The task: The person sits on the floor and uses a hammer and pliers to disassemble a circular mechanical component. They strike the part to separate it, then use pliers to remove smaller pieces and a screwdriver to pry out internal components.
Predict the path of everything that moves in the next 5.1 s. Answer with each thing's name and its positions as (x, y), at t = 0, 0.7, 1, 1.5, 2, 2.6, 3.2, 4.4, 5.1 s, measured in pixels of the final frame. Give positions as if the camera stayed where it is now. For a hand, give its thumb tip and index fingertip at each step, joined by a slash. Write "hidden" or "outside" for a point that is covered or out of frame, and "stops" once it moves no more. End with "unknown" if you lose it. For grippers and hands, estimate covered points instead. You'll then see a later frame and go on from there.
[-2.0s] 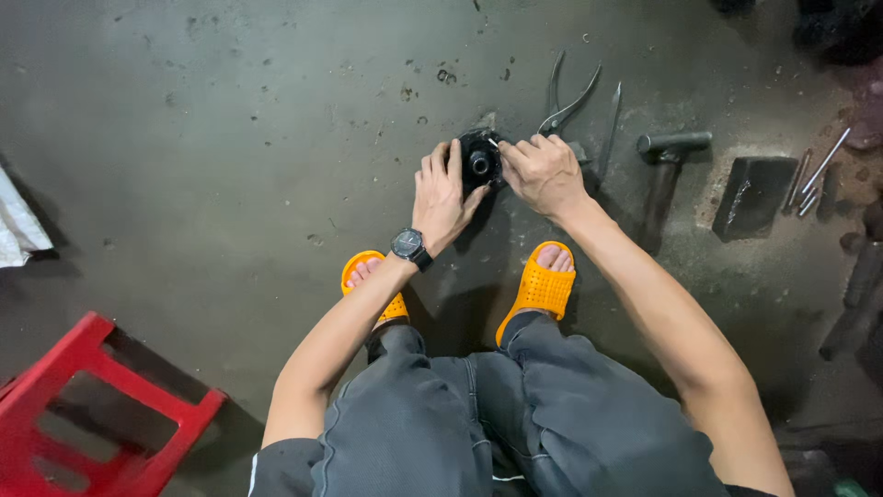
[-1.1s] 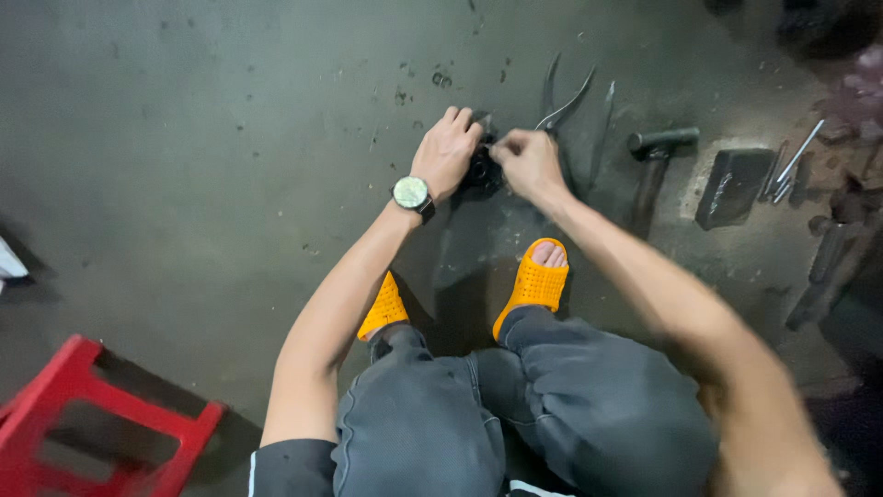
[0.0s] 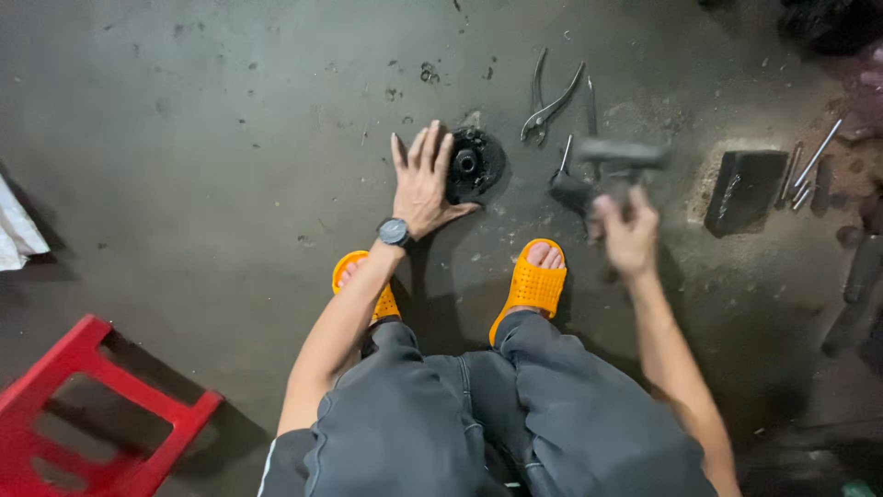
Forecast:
black ring of worn clutch shoes: (472, 160) (472, 144) (473, 143) (474, 136) (436, 70) stops
hammer: (622, 171) (494, 176) (493, 177) (509, 170) (661, 142) (678, 141) stops
left hand: (476, 204)/(451, 133) (487, 193)/(462, 116) (487, 190)/(464, 114) (492, 185)/(464, 102) (444, 126)/(401, 71) (472, 178)/(467, 159) (464, 175)/(465, 155) (459, 168)/(465, 153) (513, 214)/(502, 185)
right hand: (600, 199)/(602, 201) (506, 206)/(506, 168) (502, 206)/(501, 167) (509, 205)/(523, 170) (642, 170)/(668, 150) (488, 191)/(485, 189) (481, 190)/(476, 180) (511, 154)/(514, 161) (529, 195)/(546, 176)

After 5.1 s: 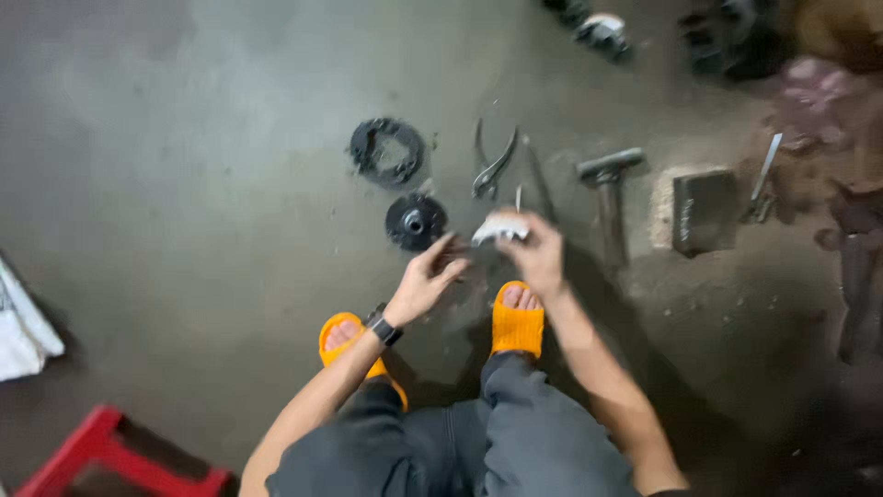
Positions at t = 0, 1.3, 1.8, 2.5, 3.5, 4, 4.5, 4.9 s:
curved silver clutch shoe: (499, 229) hidden (417, 246) hidden (365, 226) stops
curved silver clutch shoe: hidden hidden (564, 146) (439, 244) (403, 269) (386, 280) (374, 303) (374, 303)
curved silver clutch shoe: (603, 32) (603, 32) (603, 32) hidden (556, 119) (435, 295) (432, 233) (430, 243)
left hand: (471, 264)/(461, 236) (424, 225)/(430, 213) (451, 258)/(448, 231) (430, 232)/(418, 208) (443, 263)/(443, 248) (424, 296)/(429, 286) (420, 240)/(411, 227) (410, 248)/(408, 234)
right hand: (487, 243)/(501, 224) (537, 141)/(540, 147) (554, 158)/(569, 136) (449, 245)/(453, 218) (550, 124)/(552, 108) (440, 304)/(439, 294) (435, 240)/(426, 218) (439, 255)/(430, 231)

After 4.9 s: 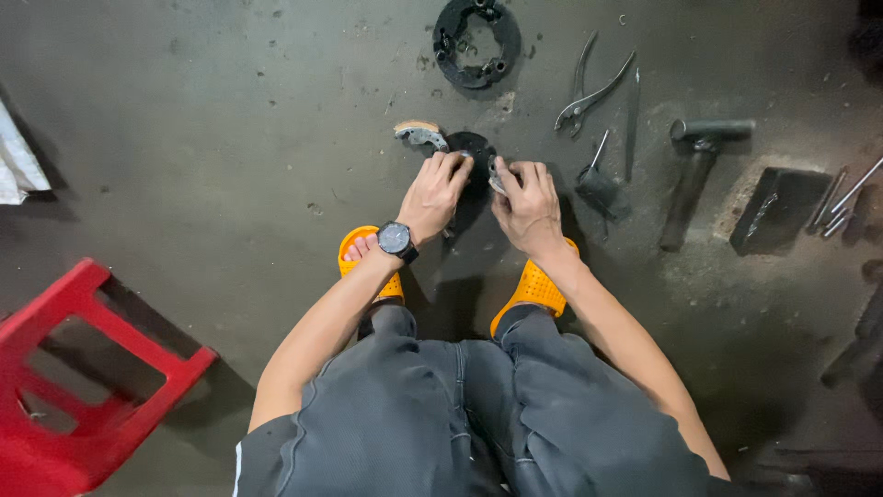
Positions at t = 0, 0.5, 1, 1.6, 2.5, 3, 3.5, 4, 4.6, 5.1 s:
round black clutch hub plate: (469, 162) (471, 161) (475, 153) (469, 158) (476, 155) (459, 208) (410, 207) (467, 151) (465, 161) (462, 165)
curved silver clutch shoe: (419, 134) (418, 134) (431, 138) (446, 143) hidden hidden hidden hidden hidden hidden
curved silver clutch shoe: (450, 233) (450, 233) (513, 193) (465, 191) hidden hidden hidden hidden hidden hidden
curved silver clutch shoe: (497, 177) (486, 134) (491, 140) (496, 146) hidden hidden hidden hidden hidden hidden
left hand: (467, 177)/(470, 160) (470, 177)/(471, 162) (481, 172)/(459, 120) (440, 212)/(436, 189) (451, 198)/(458, 139) (466, 236)/(480, 167) (449, 219)/(437, 140) (477, 190)/(503, 152) (435, 54)/(427, 57) (415, 204)/(415, 197)
right hand: (500, 192)/(498, 163) (578, 142)/(603, 99) (517, 202)/(534, 157) (521, 174)/(521, 134) (576, 186)/(569, 174) (561, 205)/(558, 196) (525, 205)/(520, 195) (555, 104)/(558, 98) (523, 92)/(527, 77) (462, 132)/(468, 125)

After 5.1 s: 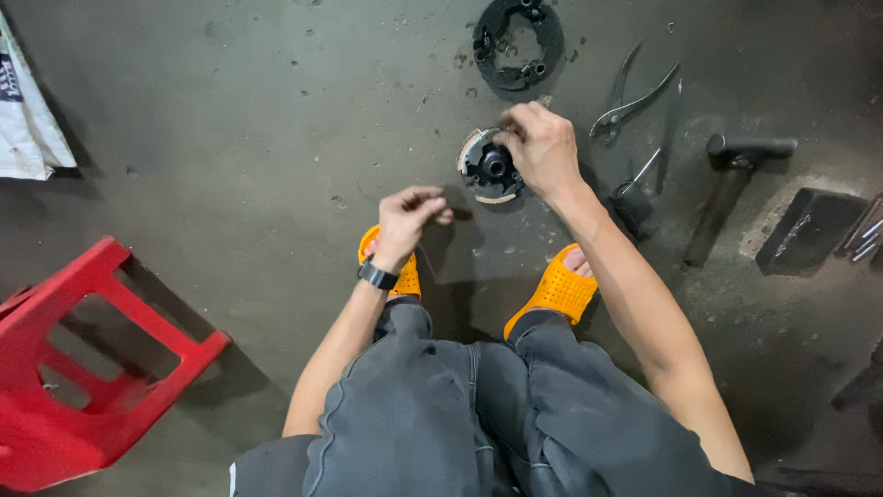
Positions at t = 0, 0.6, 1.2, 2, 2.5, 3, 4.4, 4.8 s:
metal pliers: (624, 106) (624, 106) (624, 106) (624, 106) (641, 102) (877, 117) (521, 156) (540, 156)
left hand: (442, 203)/(442, 196) (470, 183)/(473, 176) (473, 135)/(470, 124) (509, 43)/(518, 37) (512, 44)/(521, 35) (473, 106)/(472, 90) (505, 141)/(504, 139) (506, 141)/(506, 145)
right hand: (496, 132)/(502, 125) (536, 3)/outside (594, 131)/(588, 124) (533, 176)/(543, 176) (613, 102)/(662, 114) (772, 109)/(760, 111) (524, 167)/(516, 194) (530, 159)/(521, 191)

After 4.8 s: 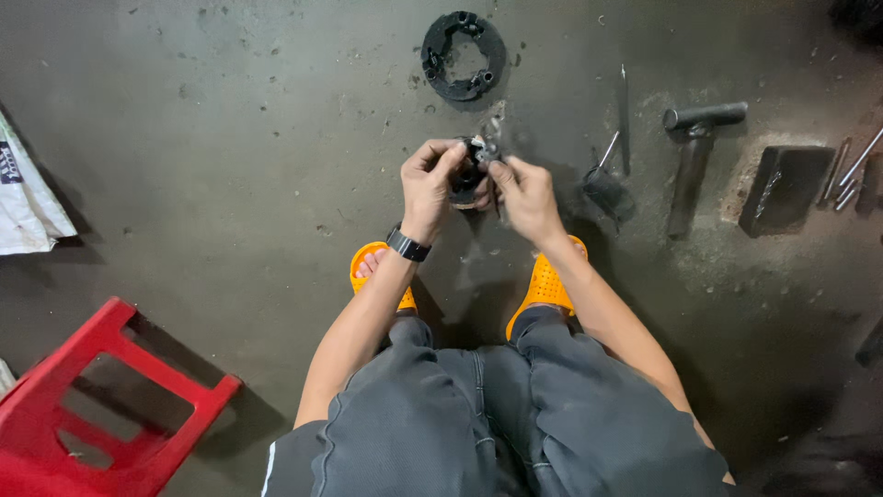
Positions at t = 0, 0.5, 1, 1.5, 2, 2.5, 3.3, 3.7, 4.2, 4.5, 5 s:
metal pliers: (491, 155) (497, 160) (548, 153) (500, 171) (480, 157) (481, 155) (482, 158) (481, 153) (461, 88) (462, 133) (489, 123)
left hand: (461, 147)/(463, 152) (487, 181)/(487, 175) (456, 132)/(453, 132) (458, 139)/(457, 138) (451, 151)/(456, 131) (451, 149)/(455, 131) (451, 145)/(456, 133) (465, 180)/(441, 130) (461, 209)/(439, 148) (460, 211)/(441, 150) (487, 202)/(449, 143)
right hand: (484, 160)/(483, 191) (486, 184)/(491, 191) (550, 163)/(529, 173) (498, 174)/(492, 181) (476, 146)/(485, 159) (480, 143)/(488, 157) (480, 147)/(489, 162) (478, 148)/(488, 172) (474, 100)/(476, 123) (468, 140)/(478, 157) (493, 144)/(492, 163)

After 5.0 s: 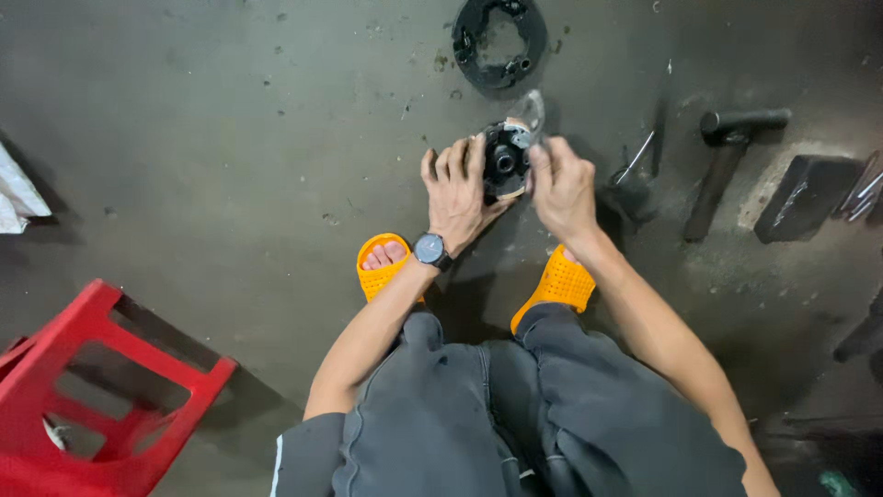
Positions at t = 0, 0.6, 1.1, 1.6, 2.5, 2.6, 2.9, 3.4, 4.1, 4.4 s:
round black clutch hub plate: (505, 162) (505, 158) (509, 158) (508, 162) (508, 162) (508, 162) (508, 162) (508, 162) (513, 177) (514, 177)
metal pliers: (534, 124) (512, 148) (663, 183) (586, 203) (536, 144) (539, 144) (540, 143) (550, 155) (582, 141) (606, 155)
left hand: (510, 198)/(480, 136) (507, 192)/(491, 131) (505, 173)/(480, 119) (478, 17)/(477, 27) (528, 130)/(527, 125) (528, 128)/(528, 125) (529, 130)/(530, 128) (515, 133)/(516, 133) (481, 189)/(461, 172) (508, 136)/(507, 135)
right hand: (535, 147)/(529, 166) (515, 161)/(521, 179) (628, 163)/(629, 156) (572, 209)/(563, 207) (533, 165)/(536, 191) (539, 162)/(540, 187) (551, 157)/(538, 189) (540, 173)/(536, 193) (570, 155)/(562, 172) (598, 169)/(580, 177)

